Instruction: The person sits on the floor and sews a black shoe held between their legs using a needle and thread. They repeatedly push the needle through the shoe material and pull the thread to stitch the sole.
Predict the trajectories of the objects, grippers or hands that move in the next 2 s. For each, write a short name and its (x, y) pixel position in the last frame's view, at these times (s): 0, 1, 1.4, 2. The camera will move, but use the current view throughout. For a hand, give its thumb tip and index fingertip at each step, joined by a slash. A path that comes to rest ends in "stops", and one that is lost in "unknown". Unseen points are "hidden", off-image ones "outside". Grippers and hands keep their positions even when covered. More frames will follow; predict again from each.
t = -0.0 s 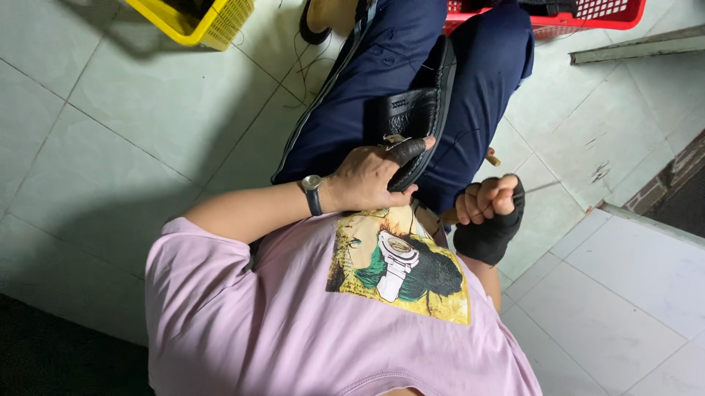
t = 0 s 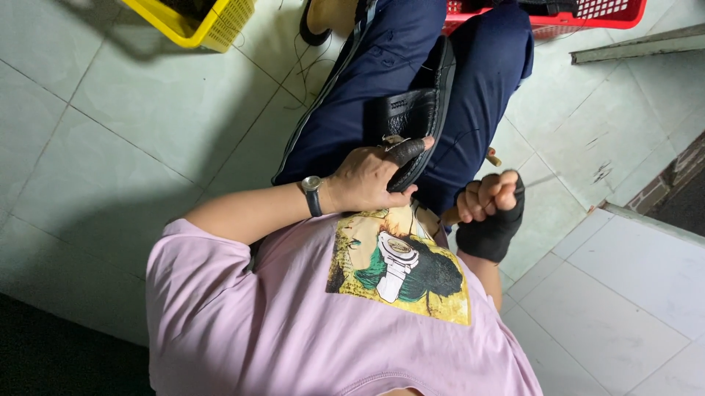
wooden-handled sewing needle: (449, 216) (413, 212) (412, 220) (437, 210)
left hand: (428, 191)/(409, 168) (416, 190)/(431, 136) stops
right hand: (506, 187)/(498, 189) (411, 188)/(413, 176) (411, 208)/(410, 205) (467, 180)/(465, 175)

